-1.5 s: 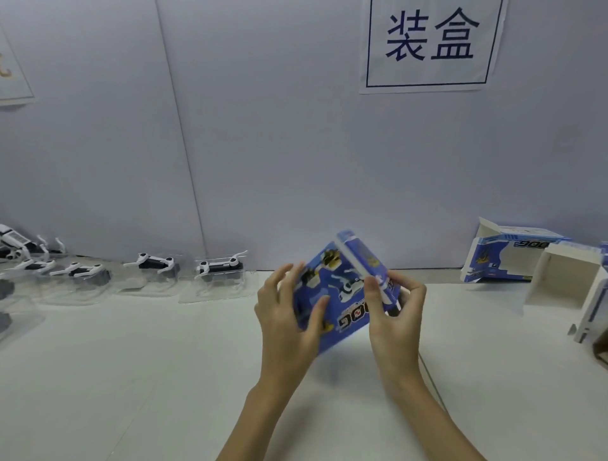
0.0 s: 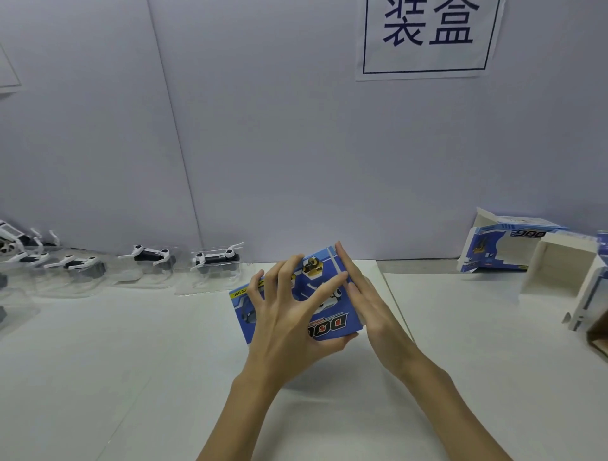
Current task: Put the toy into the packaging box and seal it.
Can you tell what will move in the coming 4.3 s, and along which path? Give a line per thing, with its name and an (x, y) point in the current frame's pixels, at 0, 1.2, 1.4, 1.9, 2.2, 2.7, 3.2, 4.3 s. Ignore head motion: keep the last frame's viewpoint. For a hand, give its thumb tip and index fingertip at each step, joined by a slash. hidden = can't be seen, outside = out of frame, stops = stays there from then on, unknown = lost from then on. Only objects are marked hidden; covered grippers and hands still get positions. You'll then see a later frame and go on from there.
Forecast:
blue DOG packaging box: (296, 298) (285, 294) (285, 294) (285, 294) (291, 293) (311, 291) (315, 288) (394, 233)
left hand: (354, 326)/(338, 269) (338, 313)/(313, 262) (338, 308)/(313, 259) (337, 307)/(312, 257) (340, 307)/(320, 253) (312, 300)/(268, 277) (290, 276)/(285, 266) (253, 278)/(278, 287)
right hand: (343, 281)/(339, 248) (329, 293)/(330, 252) (317, 303)/(333, 251) (321, 300)/(323, 259) (327, 297)/(332, 258) (331, 310)/(359, 258) (351, 279)/(373, 266) (436, 240)/(436, 257)

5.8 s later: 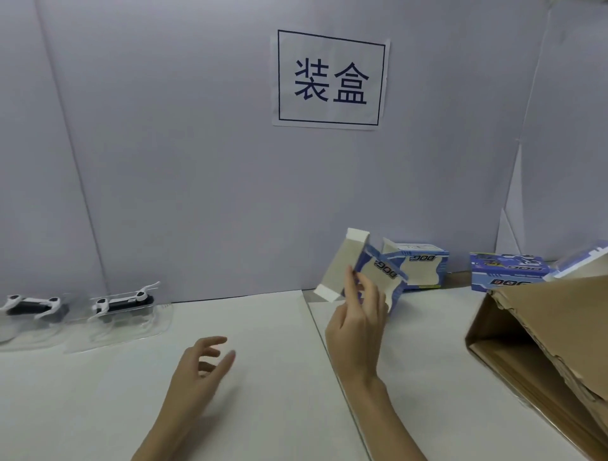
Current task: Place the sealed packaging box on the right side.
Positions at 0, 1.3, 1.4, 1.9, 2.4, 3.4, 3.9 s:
blue DOG packaging box: (366, 274) (229, 346) (234, 344) (247, 361) (247, 370) (242, 373) (242, 369)
left hand: (233, 355)/(230, 341) (218, 320)/(192, 291) (227, 322)/(200, 291) (246, 335)/(205, 286) (250, 344)/(214, 290) (232, 329)/(214, 296) (227, 324)/(215, 310)
right hand: (352, 304)/(352, 270) (255, 330)/(277, 280) (253, 325)/(280, 275) (256, 317)/(286, 270) (287, 300)/(276, 306) (281, 305)/(281, 283) (276, 310)/(272, 299)

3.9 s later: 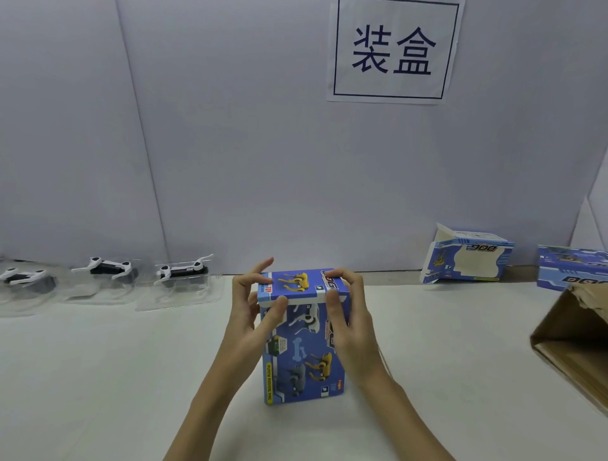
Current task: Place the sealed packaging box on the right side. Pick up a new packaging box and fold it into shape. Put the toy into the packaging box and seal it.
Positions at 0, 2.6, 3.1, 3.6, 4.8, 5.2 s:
blue DOG packaging box: (303, 338) hidden hidden hidden (208, 309) (227, 312)
toy robot dog in clear tray: (107, 275) (107, 275) hidden hidden (301, 304) (287, 318)

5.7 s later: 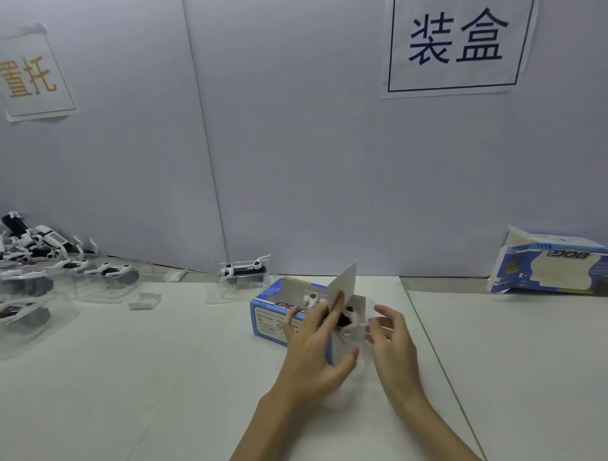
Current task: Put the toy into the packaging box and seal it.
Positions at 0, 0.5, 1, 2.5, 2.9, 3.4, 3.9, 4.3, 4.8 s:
blue DOG packaging box: (299, 314) (305, 309) (345, 329) (350, 348) (343, 343) (324, 309) (319, 321) (317, 321) (323, 316)
toy robot dog in clear tray: (337, 317) (319, 305) (337, 296) hidden hidden hidden hidden hidden hidden
left hand: (355, 344)/(343, 290) (312, 310)/(309, 260) (336, 299)/(283, 243) (334, 292)/(296, 256) (320, 293)/(318, 282) (377, 331)/(312, 259) (372, 359)/(342, 274) (374, 359)/(351, 279) (372, 339)/(352, 277)
right hand: (373, 321)/(373, 308) (375, 305)/(378, 284) (357, 302)/(380, 259) (387, 284)/(377, 276) (376, 290)/(374, 285) (370, 290)/(378, 289) (372, 300)/(371, 270) (374, 303)/(367, 273) (358, 307)/(364, 264)

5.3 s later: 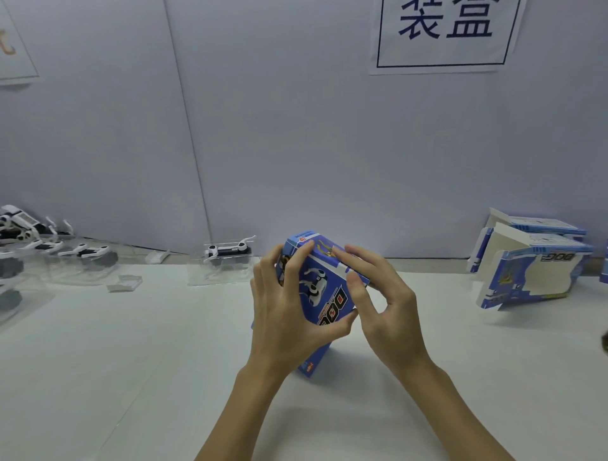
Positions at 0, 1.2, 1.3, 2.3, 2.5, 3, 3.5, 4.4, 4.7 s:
blue DOG packaging box: (312, 298) (310, 296) (309, 296) (308, 295) (308, 296) (313, 293) (345, 284) (328, 297) (343, 266)
toy robot dog in clear tray: hidden hidden hidden hidden hidden hidden hidden (332, 291) (345, 261)
left hand: (352, 306)/(305, 243) (357, 302)/(327, 244) (355, 303)/(325, 245) (352, 302)/(326, 248) (351, 303)/(322, 250) (351, 306)/(315, 241) (341, 321)/(312, 265) (308, 278)/(298, 263) (269, 264)/(280, 268)
right hand: (348, 278)/(342, 250) (359, 275)/(348, 248) (357, 277)/(345, 249) (343, 282)/(343, 250) (342, 284)/(339, 254) (345, 279)/(344, 253) (378, 267)/(380, 245) (371, 275)/(378, 271) (395, 252)/(394, 270)

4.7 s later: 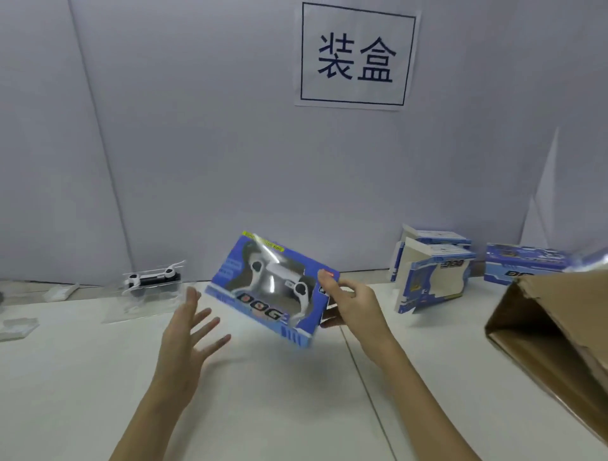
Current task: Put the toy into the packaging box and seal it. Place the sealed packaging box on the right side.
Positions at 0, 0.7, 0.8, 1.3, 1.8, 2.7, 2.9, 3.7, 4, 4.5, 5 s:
blue DOG packaging box: (434, 276) (434, 276) (434, 276) (434, 276) (434, 276) (434, 276) (434, 276) (434, 276) (434, 276) (433, 269) (363, 262)
toy robot dog in clear tray: hidden hidden hidden outside outside outside (9, 300) (243, 299) (250, 302) (252, 302) (251, 294)
toy robot dog in clear tray: hidden hidden hidden outside outside outside outside (67, 335) stops
left hand: (196, 292)/(210, 295) (238, 333)/(240, 343) (244, 344)/(241, 346) (116, 312)/(111, 299) outside outside (33, 351)/(71, 289) (258, 360)/(263, 306) (263, 349)/(259, 305) (259, 350)/(263, 307) (251, 338)/(244, 299)
right hand: (318, 271)/(321, 287) (299, 330)/(289, 330) (281, 349)/(273, 348) (232, 327)/(229, 324) (208, 323)/(207, 324) (231, 328)/(224, 321) (249, 335)/(235, 329) (301, 316)/(290, 307) (365, 285)/(367, 261) (391, 303)/(402, 276) (386, 255)/(399, 230)

